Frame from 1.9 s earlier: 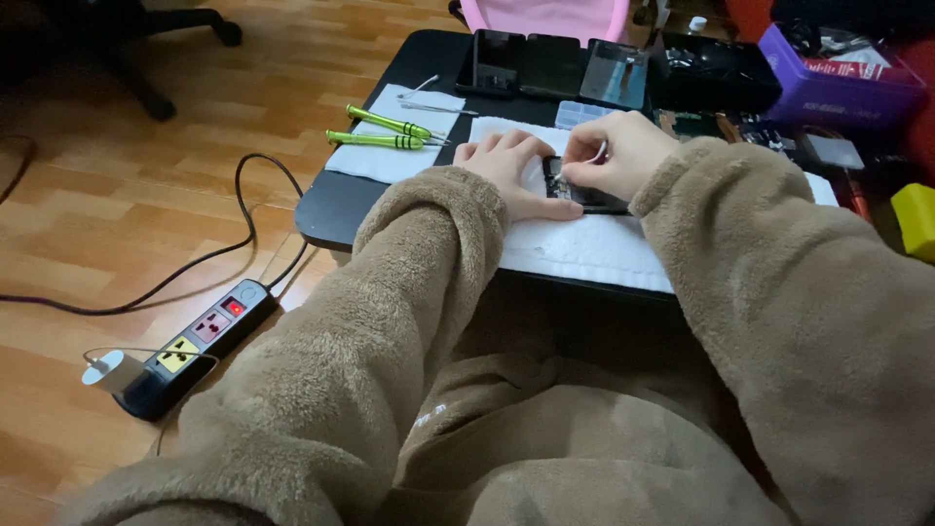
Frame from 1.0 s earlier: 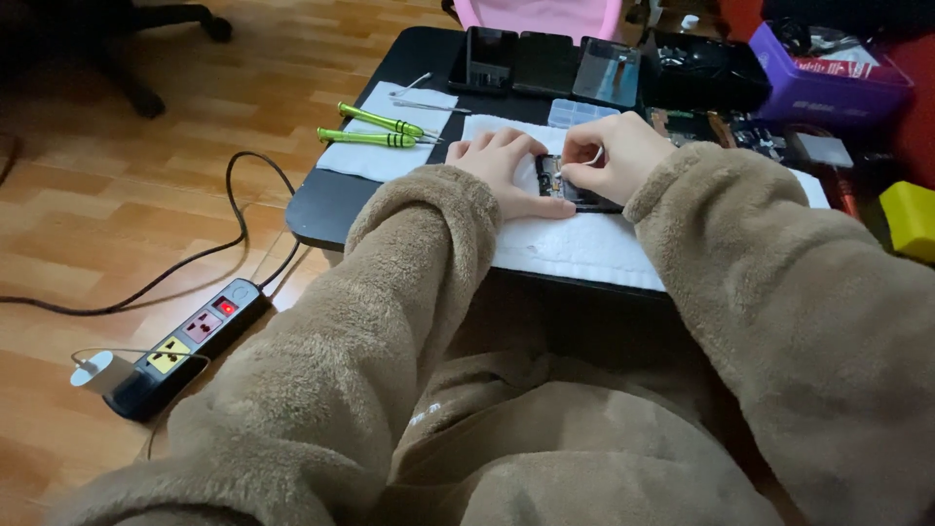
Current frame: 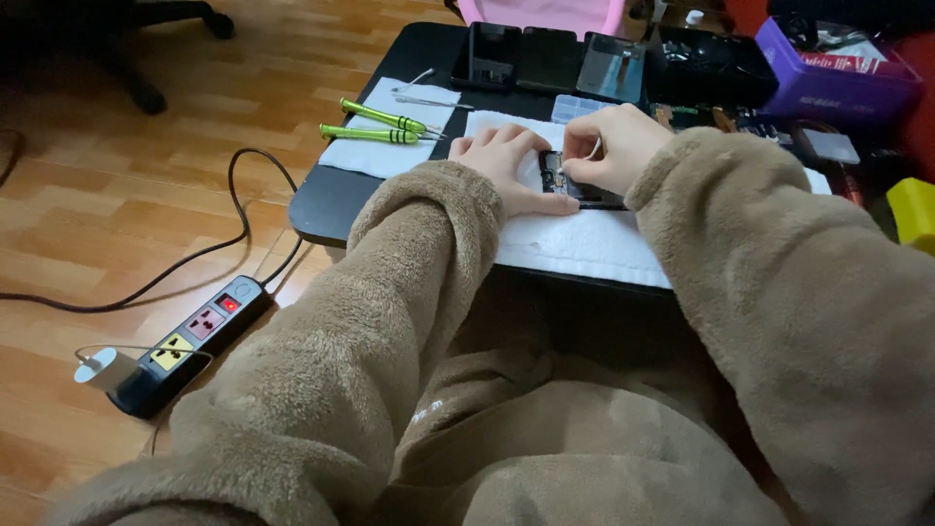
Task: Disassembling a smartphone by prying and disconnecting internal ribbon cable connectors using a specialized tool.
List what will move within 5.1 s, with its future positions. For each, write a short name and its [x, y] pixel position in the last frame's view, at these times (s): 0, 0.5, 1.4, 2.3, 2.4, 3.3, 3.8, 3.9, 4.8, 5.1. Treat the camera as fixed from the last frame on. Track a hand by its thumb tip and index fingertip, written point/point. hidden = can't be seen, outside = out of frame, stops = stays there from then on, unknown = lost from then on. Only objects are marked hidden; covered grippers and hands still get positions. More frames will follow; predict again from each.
opened black smartphone: [584, 190] [582, 193] [556, 179] stops
thin white stick tool: [590, 153] [597, 160] [587, 171] [591, 173] [593, 169] [591, 174] [586, 171] [584, 172] [591, 183] [595, 182]
left hand: [580, 206]/[548, 153] [580, 207]/[548, 153] [578, 209]/[547, 153] [579, 209]/[549, 155] [580, 209]/[548, 154] [561, 208]/[546, 150] stops
right hand: [573, 168]/[572, 169] [572, 171]/[574, 174] [572, 176]/[576, 190] [576, 184]/[574, 190] [579, 183]/[577, 185] [570, 181]/[569, 186] [564, 179]/[559, 182] [559, 186]/[557, 185] [560, 191]/[561, 196] [566, 193]/[569, 196]

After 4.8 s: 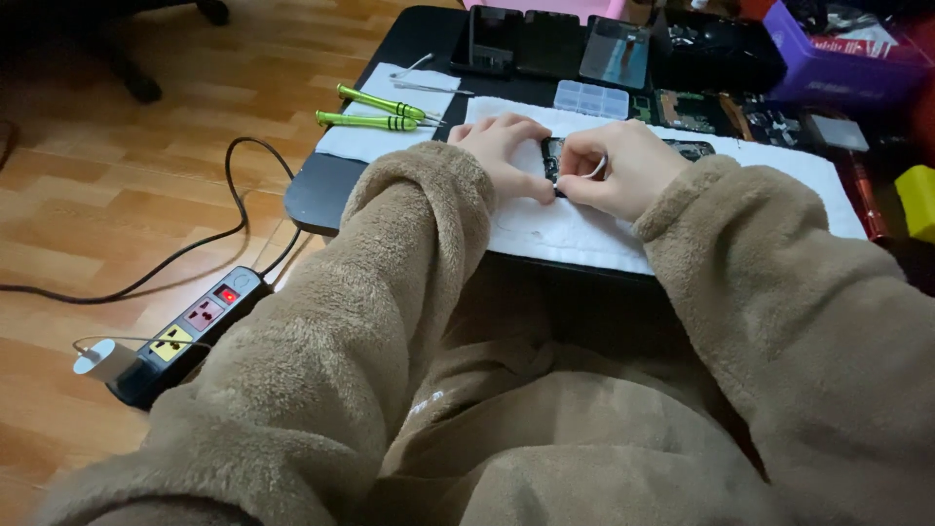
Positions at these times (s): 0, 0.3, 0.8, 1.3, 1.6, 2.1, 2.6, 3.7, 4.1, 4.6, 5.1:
opened black smartphone: [554, 164] [556, 166] [555, 163] [561, 167] [564, 166] [571, 166] [571, 164] [590, 171] stops
thin white stick tool: [595, 171] [598, 170] [598, 172] [608, 167] [612, 169] [619, 170] [621, 168] [625, 146] [604, 131] [598, 112] [601, 112]
left hand: [560, 199]/[547, 137] [564, 197]/[548, 138] [558, 201]/[547, 137] [560, 196]/[546, 138] [572, 183]/[549, 140] [569, 197]/[551, 140] stops
right hand: [563, 180]/[563, 184] [569, 181]/[571, 184] [567, 181]/[567, 185] [572, 183]/[576, 187] [575, 189]/[581, 189] [586, 188]/[591, 185] [588, 184]/[593, 180] [600, 162]/[596, 160] [580, 143]/[578, 134] [578, 135]/[582, 130] [577, 135]/[579, 136]

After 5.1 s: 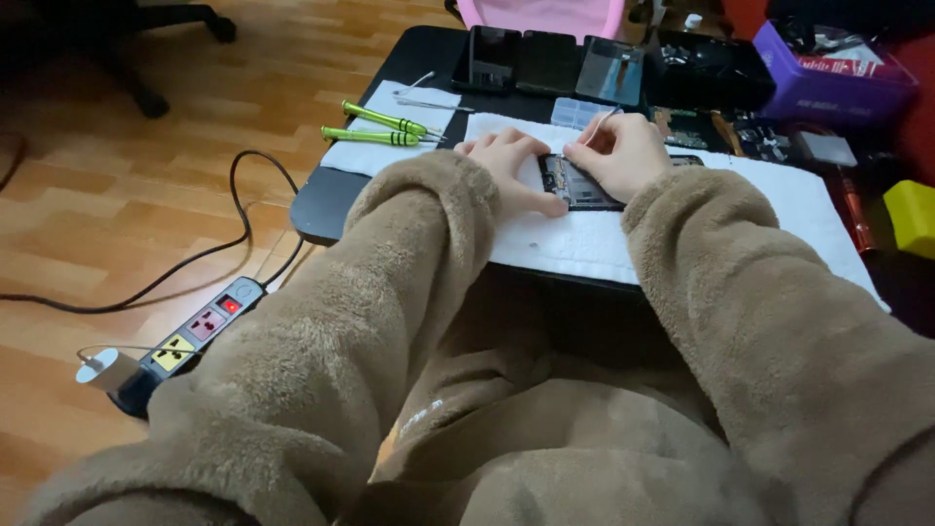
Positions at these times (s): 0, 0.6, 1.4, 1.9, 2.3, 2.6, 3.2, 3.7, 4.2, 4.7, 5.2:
thin white stick tool: [596, 129] [593, 135] [596, 134] [595, 138] [595, 145] [603, 153] [578, 155] [614, 171] [601, 161] [618, 172] [618, 169]
left hand: [565, 211]/[547, 153] [604, 210]/[563, 160] [604, 211]/[568, 161] [601, 210]/[564, 161] [603, 210]/[562, 162] [605, 208]/[565, 159] [599, 209]/[566, 135] [604, 214]/[566, 148] [565, 215]/[570, 144] [562, 213]/[571, 149] [559, 216]/[567, 151]
right hand: [573, 150]/[575, 151] [568, 158]/[578, 154] [575, 157]/[581, 155] [567, 155]/[577, 159] [563, 156]/[578, 158] [579, 158]/[582, 152] [589, 160]/[578, 162] [597, 181]/[584, 183] [591, 169]/[578, 166] [600, 191]/[588, 190] [600, 191]/[588, 189]

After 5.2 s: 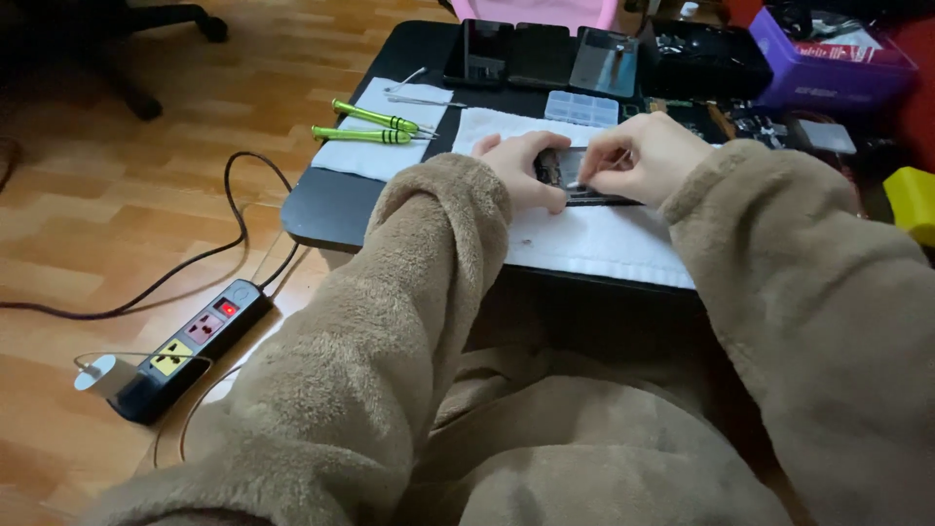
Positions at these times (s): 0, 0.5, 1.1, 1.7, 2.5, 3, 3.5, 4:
thin white stick tool: [614, 162] [614, 161] [614, 164] [601, 144] [606, 150] [593, 145] stops
left hand: [554, 211]/[562, 145] [559, 210]/[565, 142] [560, 210]/[565, 144] [569, 205]/[570, 143] stops
right hand: [595, 185]/[583, 183] [592, 180]/[581, 180] [595, 182]/[582, 187] [586, 157]/[582, 167] [591, 165]/[578, 164] [591, 159]/[583, 157] [599, 161]/[587, 159] [590, 165]/[582, 163]

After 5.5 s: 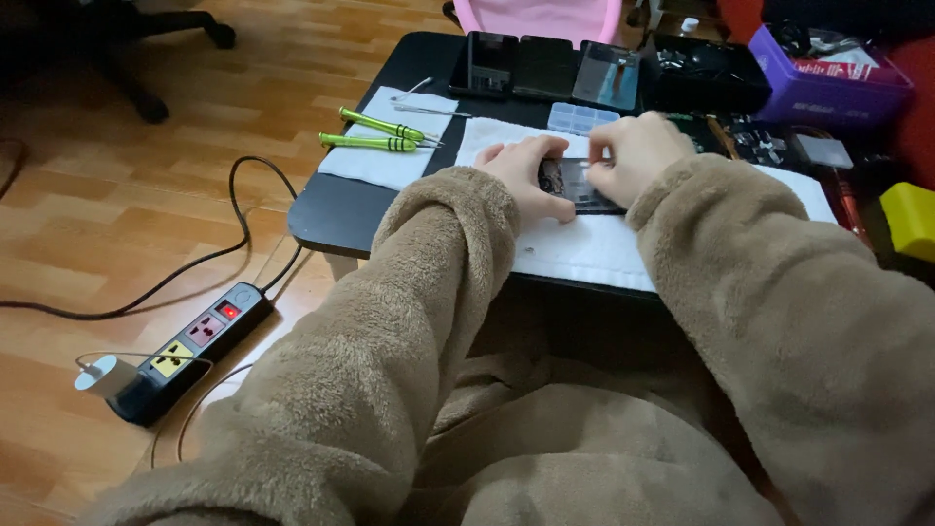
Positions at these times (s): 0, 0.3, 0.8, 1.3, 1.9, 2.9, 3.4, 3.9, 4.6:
thin white stick tool: [603, 161] [606, 165] [612, 163] [615, 167] [615, 170] [617, 178] [627, 158] [621, 162] [615, 163]
right hand: [599, 170]/[592, 174] [601, 172]/[594, 179] [601, 172]/[601, 175] [606, 172]/[602, 174] [610, 175]/[603, 171] [612, 178]/[605, 182] [621, 164]/[613, 158] [625, 167]/[614, 165] [615, 167]/[602, 165]

